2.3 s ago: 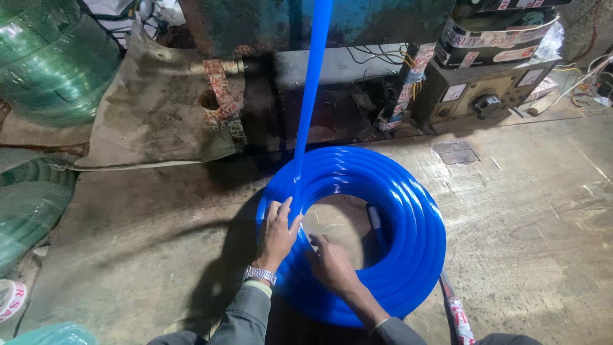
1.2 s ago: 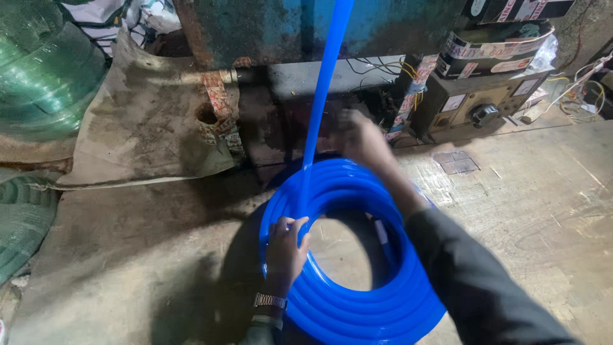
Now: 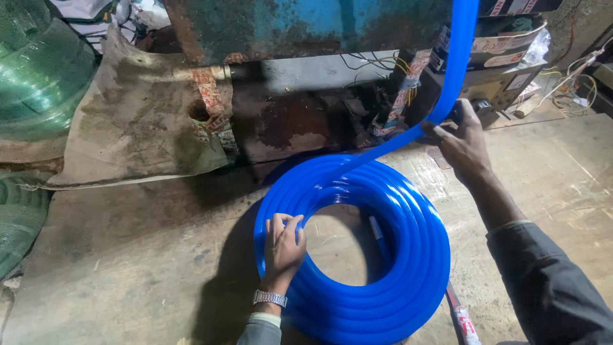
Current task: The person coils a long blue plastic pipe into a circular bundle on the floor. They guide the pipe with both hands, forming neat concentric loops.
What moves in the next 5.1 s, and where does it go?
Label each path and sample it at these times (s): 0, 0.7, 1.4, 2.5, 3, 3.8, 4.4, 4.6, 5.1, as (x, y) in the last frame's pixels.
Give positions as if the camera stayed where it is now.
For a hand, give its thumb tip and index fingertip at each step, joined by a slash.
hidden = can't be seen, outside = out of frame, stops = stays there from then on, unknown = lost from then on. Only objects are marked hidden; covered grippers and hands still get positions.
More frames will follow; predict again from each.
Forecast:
long blue plastic pipe: (351, 190) (352, 190) (355, 192) (360, 192) (361, 194) (392, 202) (385, 198) stops
left hand: (299, 230)/(302, 219) (298, 231)/(301, 218) (299, 233)/(302, 221) (336, 263)/(327, 272) (390, 161)/(383, 133) (396, 179)/(387, 142) (354, 211)/(373, 218) (379, 219)/(380, 236) (376, 228)/(373, 268)
right hand: (411, 124)/(433, 110) (414, 158)/(432, 149) (402, 178)/(421, 174) (413, 200)/(429, 199) (408, 217)/(429, 210) (414, 225)/(413, 211) (403, 228)/(395, 217) (406, 226)/(399, 213) (411, 225)/(405, 211)

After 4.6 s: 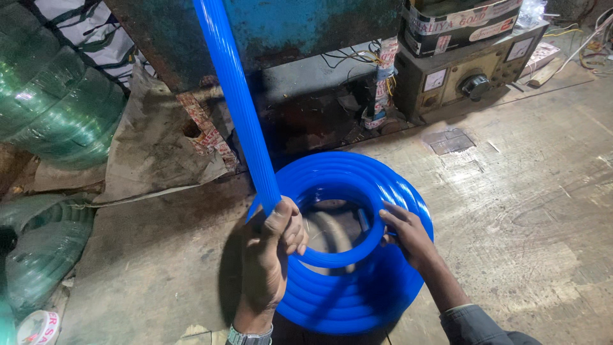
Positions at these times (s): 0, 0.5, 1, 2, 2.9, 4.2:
long blue plastic pipe: (335, 187) (336, 187) (336, 187) (332, 187) (326, 188) (323, 188)
left hand: (285, 203)/(297, 218) (296, 212)/(294, 247) (301, 225)/(304, 262) (277, 238)/(292, 248) (278, 241)/(289, 251) (279, 232)/(289, 239)
right hand: (379, 212)/(379, 201) (385, 211)/(384, 198) (381, 218)/(387, 203) (378, 224)/(384, 211) (380, 224)/(385, 208) (331, 289)/(327, 266)

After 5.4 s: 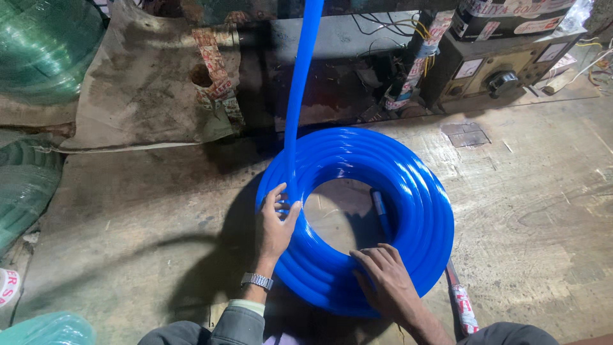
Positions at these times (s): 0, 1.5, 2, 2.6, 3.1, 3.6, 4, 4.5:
left hand: (298, 203)/(285, 185) (299, 201)/(291, 186) (298, 201)/(296, 186) stops
right hand: (354, 271)/(349, 251) outside (408, 13)/outside (441, 72)/(462, 53) (439, 99)/(463, 87) (428, 118)/(460, 104) (422, 134)/(452, 124) (416, 149)/(444, 142)

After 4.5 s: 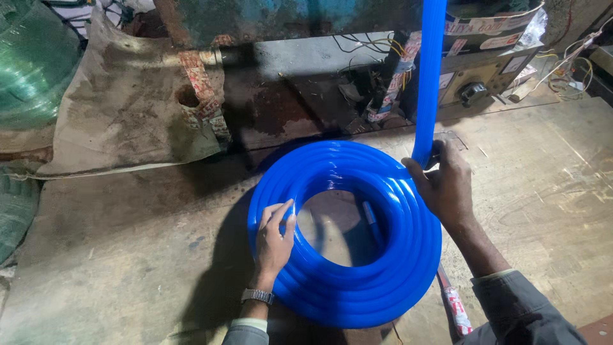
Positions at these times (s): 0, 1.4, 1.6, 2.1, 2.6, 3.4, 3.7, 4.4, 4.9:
long blue plastic pipe: (342, 178) (348, 178) (349, 178) (358, 179) (357, 180) (396, 186) (384, 189) (379, 187) (374, 186)
left hand: (294, 214)/(292, 199) (290, 217)/(289, 201) (290, 219)/(290, 202) (299, 204)/(296, 188) (448, 55)/(388, 12) (375, 139)/(379, 113) (352, 161)/(377, 150) (369, 201)/(394, 197) (367, 216)/(387, 209)
right hand: (403, 160)/(428, 153) (411, 190)/(432, 182) (412, 195)/(433, 186) (408, 211)/(429, 205) (400, 224)/(414, 211) (409, 221)/(419, 201) (430, 209)/(418, 205) (422, 219)/(418, 204) (411, 222)/(416, 205)

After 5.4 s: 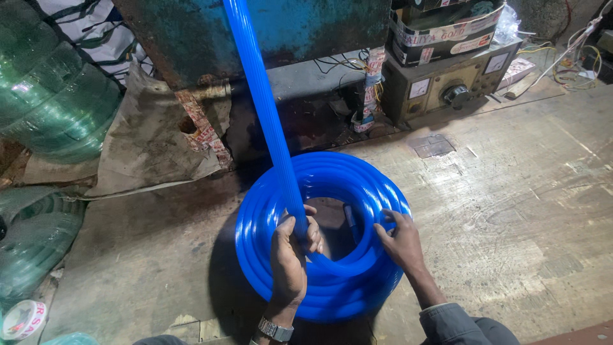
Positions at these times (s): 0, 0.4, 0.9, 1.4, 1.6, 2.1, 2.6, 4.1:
long blue plastic pipe: (322, 186) (320, 187) (314, 187) (306, 187) stops
left hand: (291, 217)/(314, 214) (284, 228)/(309, 227) (296, 230)/(285, 257) (282, 235)/(275, 264) (281, 237)/(277, 266) (273, 238)/(276, 266) (256, 222)/(265, 227) (251, 218)/(251, 221)
right hand: (374, 224)/(382, 210) (374, 227)/(380, 211) (373, 229)/(382, 212) (338, 287)/(334, 270) (339, 284)/(339, 266) (339, 284)/(342, 266) (340, 286)/(338, 268) (322, 289)/(309, 275)

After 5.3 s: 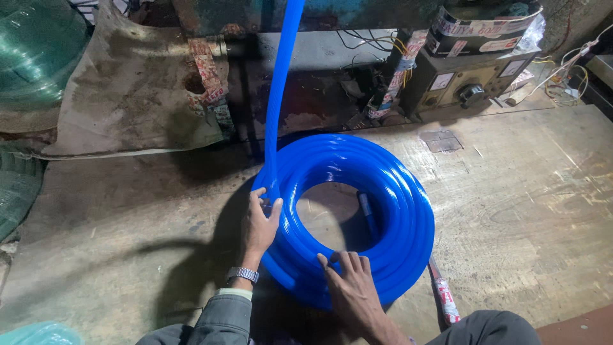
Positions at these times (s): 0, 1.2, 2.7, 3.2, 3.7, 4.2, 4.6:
left hand: (280, 202)/(266, 190) (283, 202)/(272, 192) (281, 202)/(283, 190) stops
right hand: (329, 277)/(319, 254) (317, 122)/(312, 99) (407, 76)/(417, 53) (421, 91)/(435, 72) (414, 105)/(425, 87) (426, 116)/(436, 104) (412, 125)/(422, 107)

